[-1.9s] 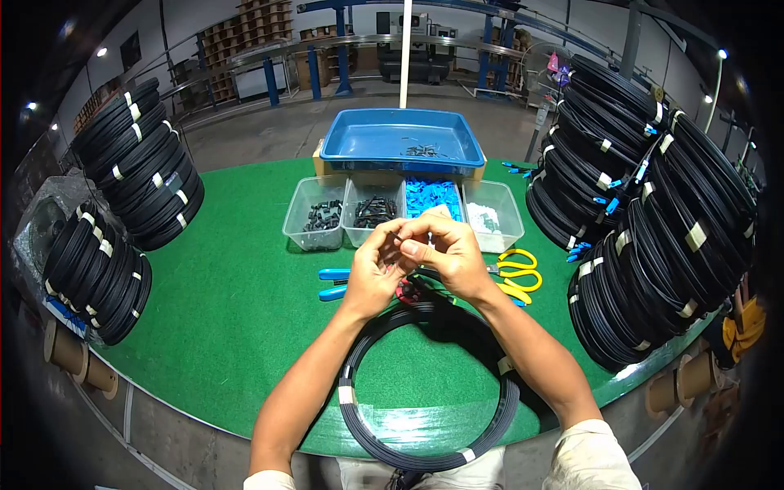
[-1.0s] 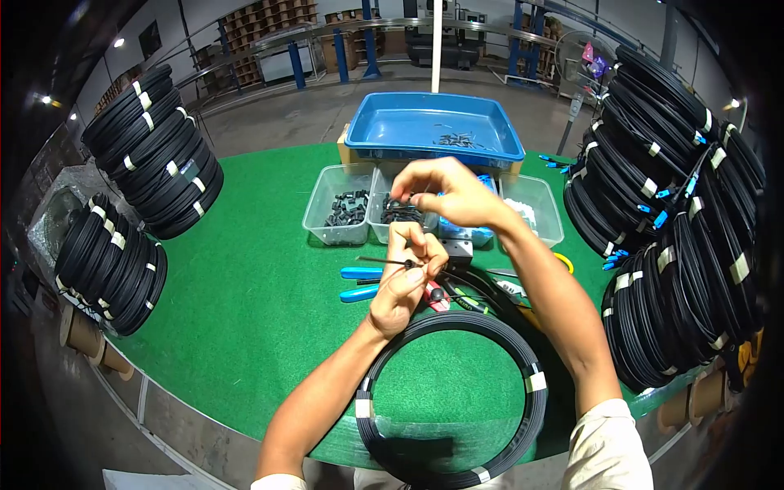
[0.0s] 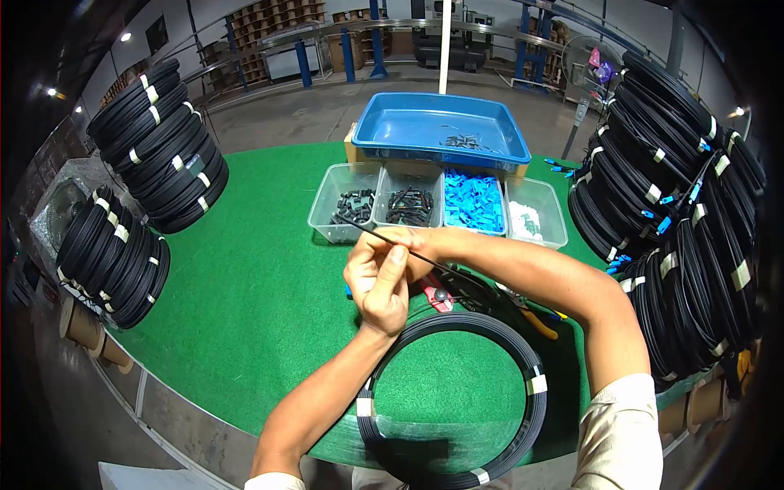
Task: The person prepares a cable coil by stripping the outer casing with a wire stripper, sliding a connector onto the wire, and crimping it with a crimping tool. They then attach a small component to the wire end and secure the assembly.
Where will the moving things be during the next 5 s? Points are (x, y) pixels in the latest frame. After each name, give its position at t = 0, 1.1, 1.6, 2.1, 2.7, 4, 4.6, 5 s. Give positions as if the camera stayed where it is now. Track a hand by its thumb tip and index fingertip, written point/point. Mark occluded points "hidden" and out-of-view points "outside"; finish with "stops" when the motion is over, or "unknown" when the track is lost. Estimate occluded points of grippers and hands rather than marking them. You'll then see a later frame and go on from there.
black cable coil with free end: (451, 399) (458, 402) (459, 402) (460, 401) (462, 400) (461, 399) (470, 399) (473, 398)
blue-handled wire stripper: (349, 290) (545, 214) (547, 217) (556, 216) (558, 213) (561, 236) (570, 249) (574, 247)
left hand: (397, 253)/(404, 240) (440, 248)/(440, 242) (463, 265)/(478, 265) (469, 281)/(471, 277) (474, 286)/(472, 281) (492, 307)/(492, 298) stops
right hand: (393, 289)/(368, 275) (563, 198)/(536, 179) (570, 194)/(538, 201) (573, 192)/(554, 199) (573, 191)/(561, 196) (596, 202)/(568, 188) (604, 212)/(580, 202) (606, 209)/(583, 201)

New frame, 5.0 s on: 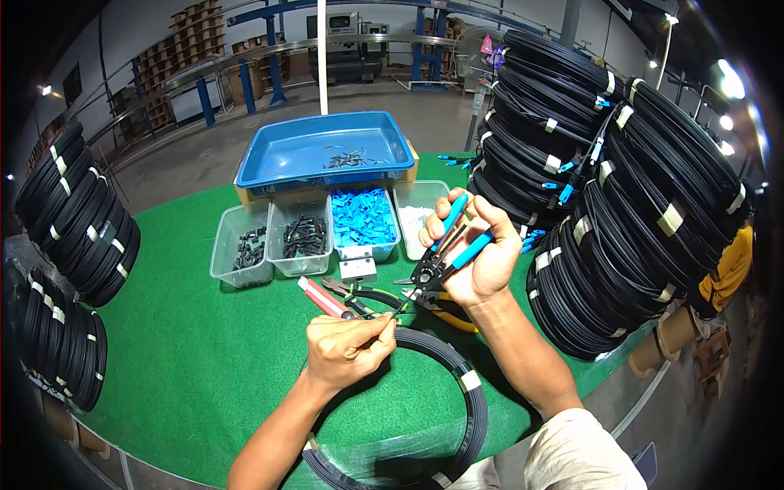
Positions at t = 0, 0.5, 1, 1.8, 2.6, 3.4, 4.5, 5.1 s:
black cable coil with free end: (394, 413) (393, 411) (394, 408) (395, 407) (394, 410) (384, 420) (369, 421) (379, 421)
blue-handled wire stripper: (448, 247) (448, 248) (446, 252) (442, 263) (440, 268) (423, 258) (270, 297) (278, 316)
left hand: (391, 321)/(389, 319) (388, 324)/(387, 319) (392, 330)/(391, 329) (399, 341)/(393, 343) (402, 337)/(400, 335) (393, 328)/(391, 323) (335, 314)/(340, 308) (335, 299)/(337, 289)
right hand: (485, 197)/(457, 195) (483, 200)/(457, 196) (474, 202)/(455, 205) (460, 200)/(451, 220) (446, 204)/(445, 227) (438, 199)/(417, 201) (277, 322)/(249, 288) (337, 255)/(325, 249)

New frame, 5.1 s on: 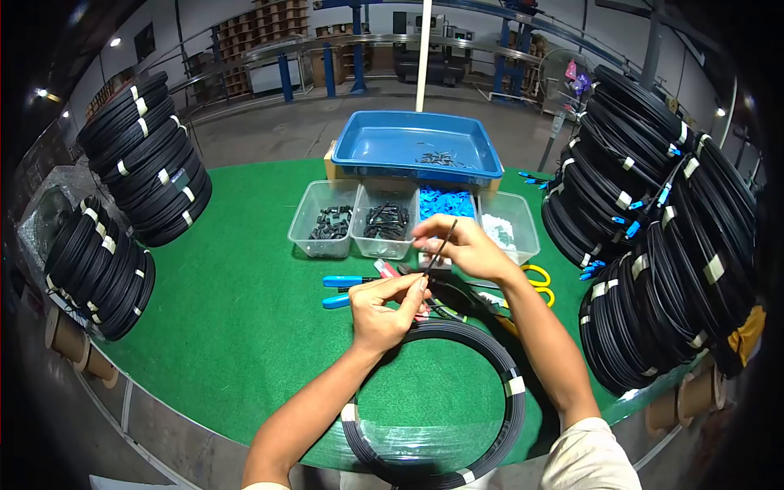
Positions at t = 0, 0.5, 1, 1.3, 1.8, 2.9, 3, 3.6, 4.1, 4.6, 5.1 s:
left hand: (421, 282)/(424, 274) (441, 301)/(443, 295) (448, 308)/(450, 300) (451, 315)/(453, 311) (442, 311)/(445, 308) (406, 249)/(417, 254) (408, 249)/(421, 254) (438, 275)/(449, 287) (439, 276)/(446, 289) (431, 272)/(439, 283) (437, 273)/(442, 282)
right hand: (426, 244)/(415, 236) (494, 268)/(482, 254) (496, 281)/(491, 275) (491, 281)/(489, 277) (540, 242)/(535, 244) (441, 152)/(446, 130) (434, 196)/(428, 171) (450, 243)/(457, 202) (449, 244)/(455, 208) (458, 236)/(465, 224) (472, 235)/(472, 225)

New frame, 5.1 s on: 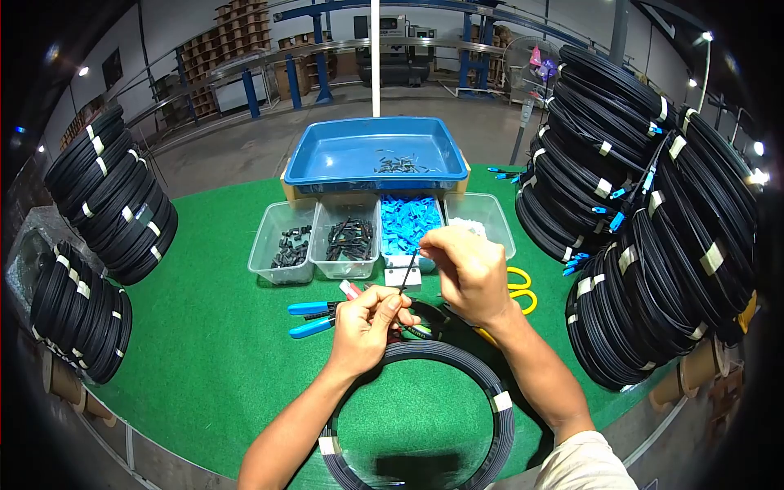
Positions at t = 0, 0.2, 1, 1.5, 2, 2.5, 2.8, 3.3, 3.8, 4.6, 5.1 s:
left hand: (398, 297)/(406, 304) (396, 297)/(405, 303) (391, 294)/(398, 288) (404, 303)/(409, 300) (400, 300)/(409, 301) (408, 302)/(411, 298) (399, 296)/(406, 293) (386, 283)/(392, 280) (379, 285)/(378, 273) (384, 297)/(400, 304) (381, 309)/(387, 330)
right hand: (432, 252)/(429, 243) (427, 258)/(427, 248) (433, 261)/(431, 251) (432, 257)/(432, 252) (437, 259)/(434, 249) (437, 253)/(432, 255) (430, 254)/(429, 252) (421, 164)/(421, 160) (380, 235)/(371, 235) (427, 236)/(391, 221) (394, 282)/(375, 263)

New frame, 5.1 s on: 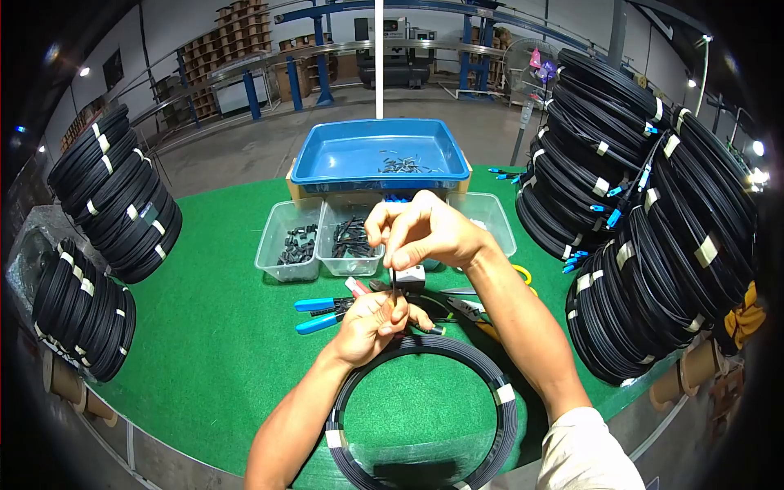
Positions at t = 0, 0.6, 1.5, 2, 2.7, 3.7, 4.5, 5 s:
yellow-handled stripping pliers: (479, 318) (479, 318) (479, 318) (479, 318) (489, 319) (485, 263) (465, 274) (466, 271)
left hand: (389, 301)/(394, 322) (400, 289)/(408, 289) (400, 293)/(400, 282) (398, 293)/(402, 286) (391, 282)/(394, 275) (393, 285)/(396, 278) unknown
right hand: (403, 274)/(384, 256) (437, 196)/(426, 201) (424, 228)/(423, 223) (417, 240)/(423, 240) (506, 322)/(502, 314) (492, 256)/(492, 251) (473, 278)/(463, 256) (492, 256)/(480, 255)

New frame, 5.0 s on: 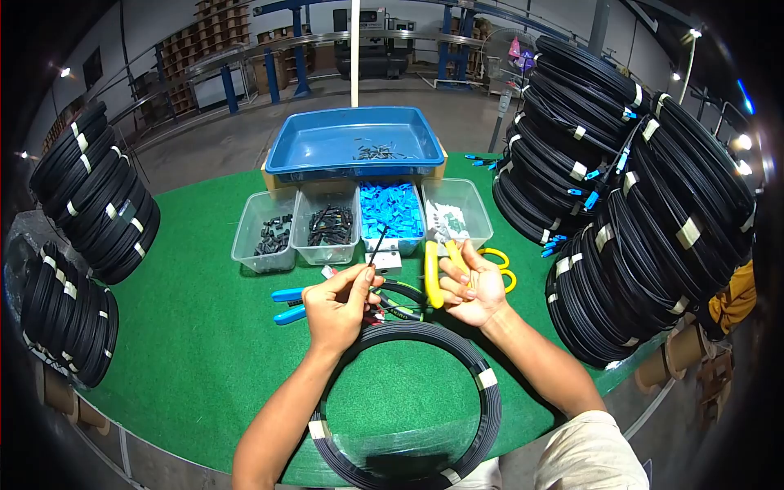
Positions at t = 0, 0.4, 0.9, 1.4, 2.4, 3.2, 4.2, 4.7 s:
yellow-handled stripping pliers: (441, 255) (451, 269) (444, 293) (455, 253) (437, 248) stops
left hand: (368, 271)/(372, 265) (370, 271)/(373, 265) (370, 273)/(374, 267) (371, 273)/(374, 265) (378, 278)/(383, 284) (378, 277)/(383, 284) unknown
right hand: (468, 240)/(456, 239) (453, 283)/(456, 273) (455, 316)/(471, 291) (457, 285)/(459, 266) (443, 263)/(437, 266) (438, 269)/(446, 262) stops

